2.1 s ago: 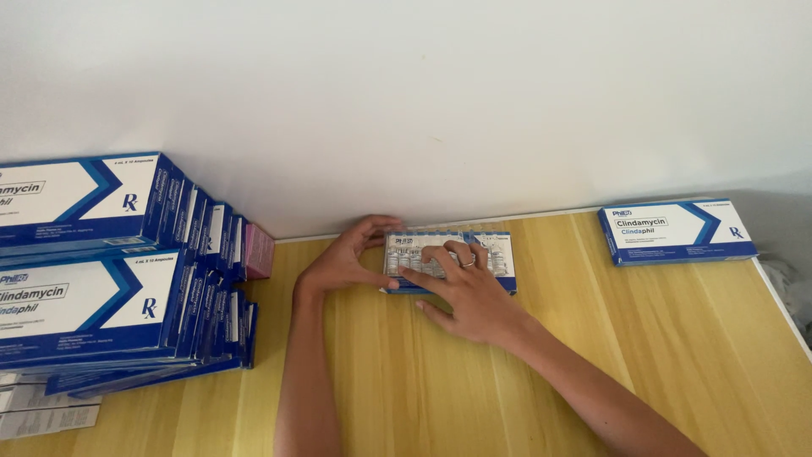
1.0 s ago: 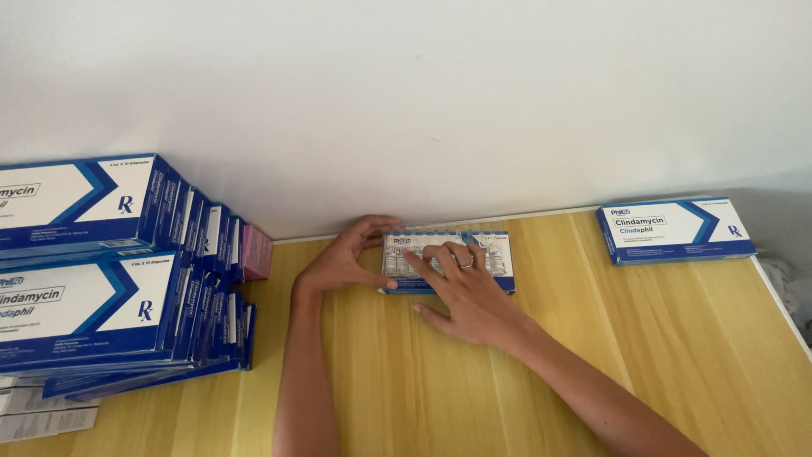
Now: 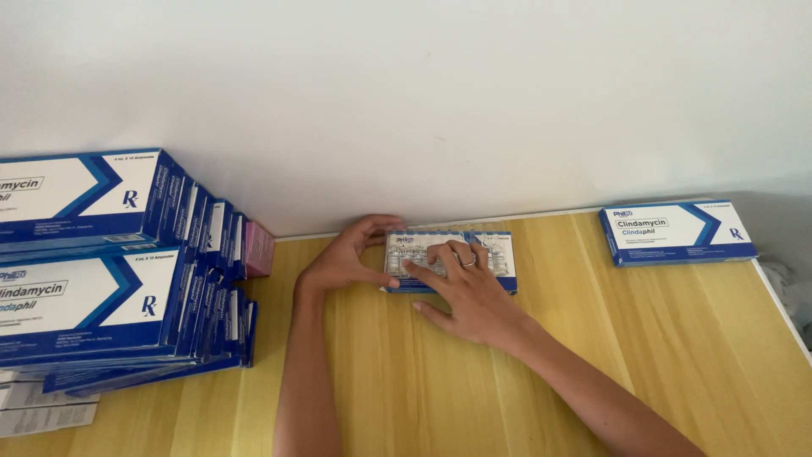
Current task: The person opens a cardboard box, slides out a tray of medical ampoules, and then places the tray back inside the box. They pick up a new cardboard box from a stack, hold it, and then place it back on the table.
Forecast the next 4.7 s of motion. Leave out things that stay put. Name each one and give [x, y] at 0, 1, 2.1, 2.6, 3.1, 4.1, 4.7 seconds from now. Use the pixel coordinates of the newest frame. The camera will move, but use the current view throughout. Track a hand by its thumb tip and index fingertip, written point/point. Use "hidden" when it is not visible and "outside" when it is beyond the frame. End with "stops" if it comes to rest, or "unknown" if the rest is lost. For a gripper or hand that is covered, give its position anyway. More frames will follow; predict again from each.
right hand: [417, 307]/[407, 265] [409, 313]/[397, 264] [415, 298]/[417, 240] [425, 298]/[418, 249] [433, 307]/[429, 249] [457, 299]/[447, 247] [476, 302]/[458, 251]

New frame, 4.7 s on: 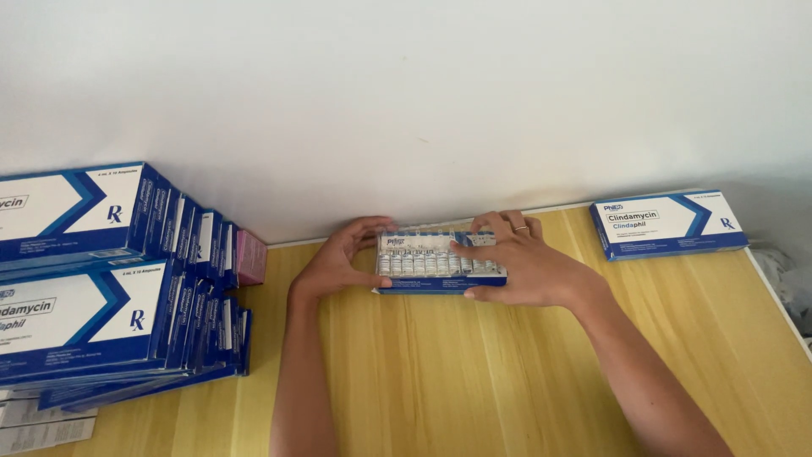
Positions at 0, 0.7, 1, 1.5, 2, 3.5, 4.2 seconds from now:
clear plastic tray of glass ampoules: [439, 254] [439, 254] [439, 254] [439, 254] [439, 254] [441, 250] [464, 248]
left hand: [389, 287]/[393, 221] [390, 286]/[392, 219] [390, 285]/[392, 219] [390, 285]/[392, 217] [389, 285]/[392, 218] [395, 293]/[398, 216] [437, 240]/[431, 202]
right hand: [468, 300]/[448, 250] [492, 295]/[475, 244] [498, 272]/[480, 235] [491, 268]/[486, 265] [462, 276]/[458, 263] [452, 280]/[443, 214] [485, 283]/[475, 213]

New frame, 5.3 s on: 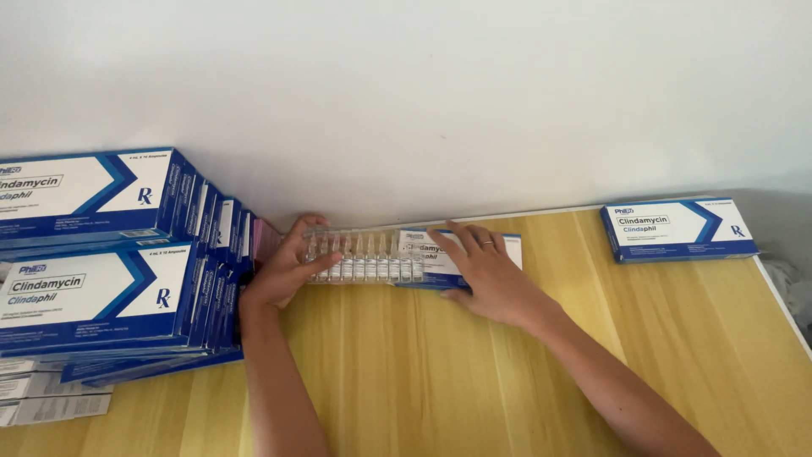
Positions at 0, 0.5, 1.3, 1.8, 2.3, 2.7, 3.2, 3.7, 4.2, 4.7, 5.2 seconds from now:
clear plastic tray of glass ampoules: [364, 256] [365, 259] [436, 272] [443, 285] stops
blue and white Clindamycin box: [459, 260] [517, 253] [503, 248] [503, 222] [504, 219] [505, 223] [494, 198] [515, 215] [541, 187] [574, 178] [569, 184]
left hand: [339, 257]/[330, 224] [338, 260]/[330, 226] [417, 274]/[414, 236] [490, 288]/[477, 233] [471, 272]/[460, 268] [467, 275]/[461, 271] [381, 185]/[388, 180] [443, 236]/[453, 209] [461, 230]/[469, 226] [466, 230]/[477, 210] [469, 237]/[479, 228]
right hand: [445, 295]/[434, 229] [511, 296]/[480, 210] [493, 269]/[525, 189] [468, 229]/[552, 188] [461, 237]/[548, 202] [462, 239]/[549, 204] [501, 253]/[510, 174] [517, 277]/[573, 158] [542, 224]/[628, 107] [644, 218]/[675, 121] [630, 230]/[666, 119]

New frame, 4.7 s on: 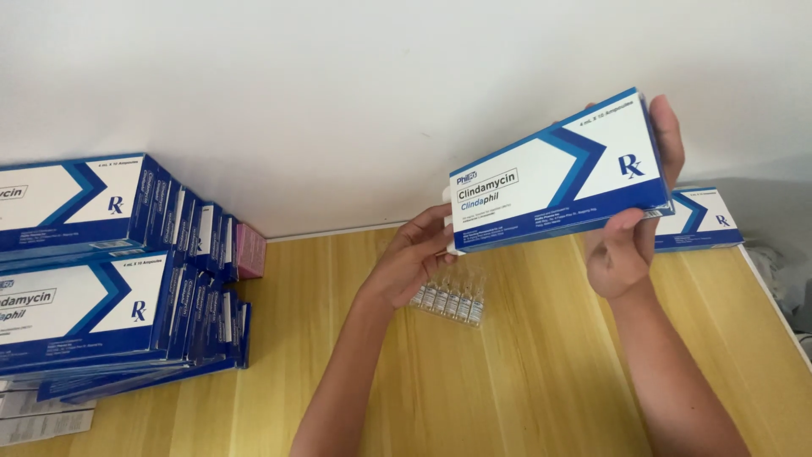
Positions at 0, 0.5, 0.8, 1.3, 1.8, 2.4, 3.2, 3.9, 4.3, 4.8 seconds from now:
clear plastic tray of glass ampoules: [430, 288] [430, 288] [430, 288] [430, 288] [430, 288] [430, 288] [430, 288] [430, 288] [428, 280] [426, 262]
blue and white Clindamycin box: [558, 176] [554, 183] [552, 179] [554, 184] [624, 161] [573, 223] [564, 247] stops
folded white paper leaflet: hidden hidden hidden hidden [413, 207] [396, 244] [444, 240] [501, 241] [505, 236] [488, 238]
left hand: [452, 230]/[462, 210] [456, 236]/[465, 227] [458, 241]/[463, 222] [453, 239]/[446, 240] [388, 230]/[391, 218] [372, 210]/[377, 212] [412, 219]/[419, 214] [420, 333]/[440, 244] [416, 315]/[425, 253] [412, 303]/[402, 232]
right hand: [631, 217]/[659, 115] [616, 231]/[650, 114] [610, 230]/[646, 120] [612, 238]/[650, 126] [705, 204]/[758, 97] [596, 257]/[621, 158] [471, 230]/[462, 230] [528, 249]/[516, 212] [529, 250]/[516, 222] [512, 261]/[501, 231]

